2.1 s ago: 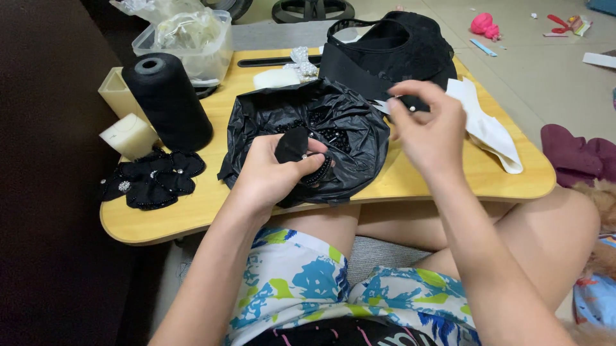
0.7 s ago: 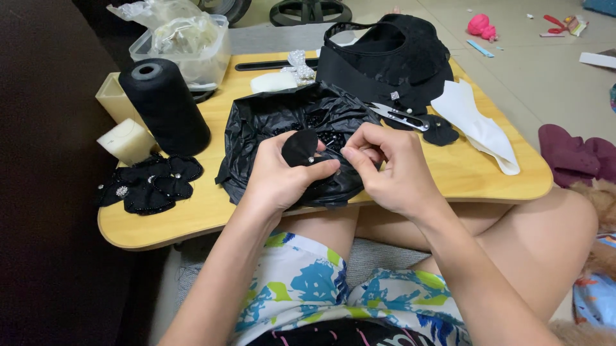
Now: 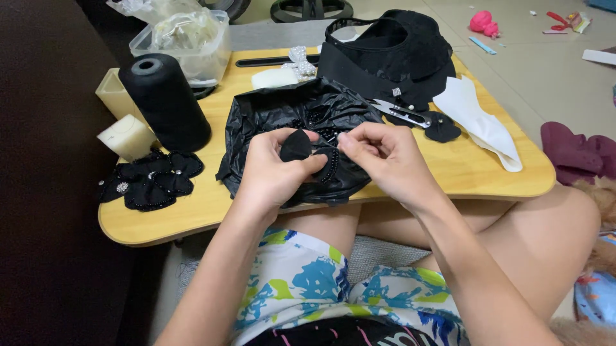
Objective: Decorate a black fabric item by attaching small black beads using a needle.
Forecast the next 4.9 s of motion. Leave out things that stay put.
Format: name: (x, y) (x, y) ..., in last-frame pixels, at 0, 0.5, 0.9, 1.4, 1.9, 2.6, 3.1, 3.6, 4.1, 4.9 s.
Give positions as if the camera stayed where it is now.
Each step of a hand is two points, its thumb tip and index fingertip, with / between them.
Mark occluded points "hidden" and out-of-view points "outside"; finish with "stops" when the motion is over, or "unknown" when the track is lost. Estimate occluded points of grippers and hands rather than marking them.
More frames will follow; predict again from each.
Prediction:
black beaded fabric petal piece: (305, 152) (308, 145) (309, 144) (314, 141) (320, 127) (329, 127) (321, 136) (292, 120) (245, 129) (237, 134)
sewing needle: (333, 140) hidden hidden hidden hidden hidden hidden hidden (381, 125) (406, 132)
left hand: (323, 159)/(315, 141) (332, 156)/(324, 154) (335, 158)/(326, 151) (341, 158)/(331, 143) (337, 158)/(328, 147) (340, 152)/(315, 142) (317, 137)/(339, 119) (302, 129)/(301, 124) (250, 116)/(252, 123) (238, 119)/(244, 130)
right hand: (343, 141)/(339, 154) (336, 144)/(339, 150) (334, 144)/(336, 149) (339, 135)/(341, 145) (341, 128)/(348, 141) (350, 125)/(354, 135) (349, 130)/(349, 139) (352, 127)/(349, 139) (385, 138)/(385, 140) (401, 137)/(408, 135)

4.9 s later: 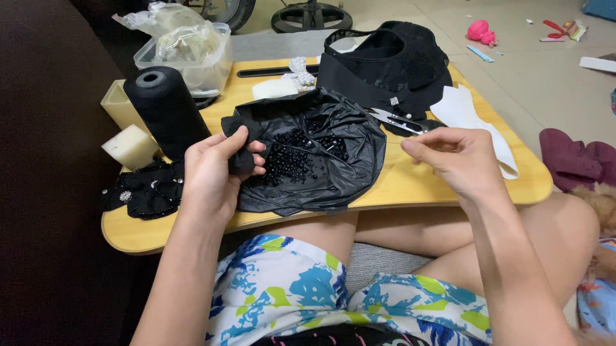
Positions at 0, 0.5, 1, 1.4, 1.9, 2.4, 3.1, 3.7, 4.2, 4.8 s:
black beaded fabric petal piece: (240, 141) (247, 146) (287, 157) (294, 156) (296, 157) (297, 158) (301, 159) (307, 157) (302, 157) (278, 143)
sewing needle: (406, 137) (381, 143) (352, 149) (326, 155) (325, 157) (323, 158) (319, 157) (313, 150) hidden hidden
left hand: (241, 126)/(247, 137) (249, 130)/(251, 142) (295, 142)/(296, 161) (303, 147)/(308, 163) (305, 149)/(310, 166) (304, 149)/(311, 164) (308, 152)/(313, 168) (318, 158)/(318, 174) (314, 164)/(312, 179) (287, 141)/(292, 151)
right hand: (401, 143)/(408, 141) (445, 101)/(437, 117) (351, 132)/(352, 137) (334, 156)/(329, 155) (338, 159)/(331, 160) (337, 162)/(330, 160) (331, 164)/(326, 158) (331, 159)/(321, 142) (316, 146)/(313, 140) (333, 146)/(322, 145)

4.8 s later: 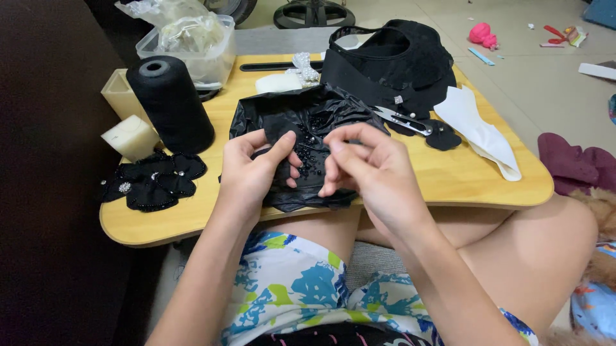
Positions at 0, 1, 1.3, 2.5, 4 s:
black beaded fabric petal piece: (280, 139) (289, 139) (288, 139) (301, 166) (290, 159)
sewing needle: hidden (323, 145) (339, 145) hidden (319, 160)
left hand: (289, 138)/(294, 148) (297, 142)/(304, 148) (299, 141)/(302, 151) (308, 172)/(307, 189) (304, 159)/(303, 173)
right hand: (336, 144)/(324, 142) (335, 144)/(321, 143) (346, 134)/(338, 133) (424, 92)/(420, 93) (336, 160)/(328, 161)

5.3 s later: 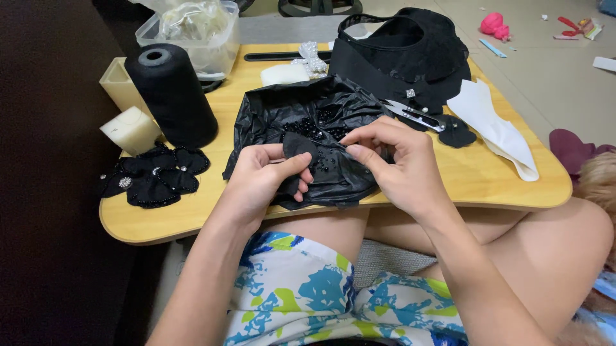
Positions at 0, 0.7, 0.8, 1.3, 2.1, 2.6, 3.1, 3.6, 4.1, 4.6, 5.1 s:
black beaded fabric petal piece: (297, 157) (284, 168) (283, 167) (273, 153) (277, 154) stops
sewing needle: (339, 145) (400, 77) (401, 74) (304, 153) stops
left hand: (309, 155)/(310, 165) (293, 184)/(287, 190) (291, 183)/(286, 189) (282, 159)/(278, 169) (286, 161)/(282, 172) stops
right hand: (350, 148)/(345, 143) (400, 85)/(396, 86) (400, 83)/(396, 84) (316, 153)/(310, 148) (318, 155)/(311, 154) (317, 153)/(310, 153) (318, 156)/(311, 156) stops

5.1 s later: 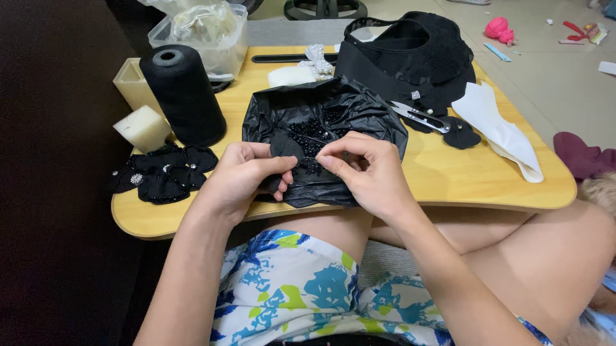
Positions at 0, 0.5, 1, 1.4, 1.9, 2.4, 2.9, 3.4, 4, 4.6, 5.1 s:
black beaded fabric petal piece: (284, 154) (286, 153) (289, 151) (287, 152) (291, 154) (292, 157) (289, 144) (272, 133) (281, 137) (287, 142) (282, 147)
sewing needle: (309, 158) (308, 157) (308, 154) (301, 151) (292, 147) (293, 150) (307, 157) (321, 164) (333, 152) (345, 142) (374, 130)
left hand: (294, 161)/(289, 170) (296, 161)/(293, 170) (300, 160)/(297, 170) (305, 158)/(299, 170) (307, 157)/(303, 174) (304, 164)/(303, 179) (299, 151)/(298, 163) (287, 134)/(286, 145) (295, 140)/(293, 148) (301, 151)/(299, 158) (292, 158)/(290, 168)
right hand: (323, 159)/(318, 157) (321, 160)/(316, 156) (321, 158)/(310, 148) (316, 159)/(300, 147) (307, 154)/(300, 155) (306, 154)/(306, 159) (356, 103)/(350, 107) (321, 149)/(323, 136) (323, 138)/(310, 129) (354, 128)/(349, 125) (391, 108)/(388, 108)

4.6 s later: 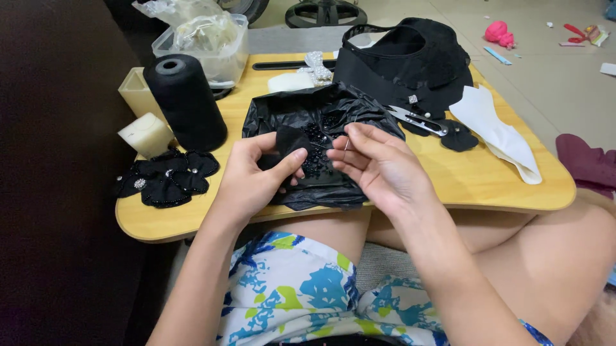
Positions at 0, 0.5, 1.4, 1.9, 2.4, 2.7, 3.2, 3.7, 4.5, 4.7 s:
black beaded fabric petal piece: (289, 145) (284, 150) (274, 157) (272, 158) (275, 156) (280, 155) (299, 167) (317, 171) (320, 159) (321, 161)
sewing needle: (346, 144) (374, 132) (419, 113) (414, 138) (409, 163) (405, 179) stops
left hand: (303, 154)/(301, 161) (294, 160)/(292, 171) (282, 170)/(278, 180) (283, 168)/(278, 178) (283, 168)/(277, 180) (287, 168)/(278, 181) (296, 160)/(296, 145) (320, 158)/(321, 156) (317, 146)/(316, 151) (318, 147)/(316, 152)
right hand: (355, 130)/(350, 128) (392, 110)/(389, 110) (421, 107)/(420, 109) (383, 117)/(383, 104) (306, 159)/(308, 167) (316, 150)/(319, 157) (322, 148)/(326, 155) (332, 141)/(333, 149) (418, 130)/(427, 116) (410, 131)/(412, 118)

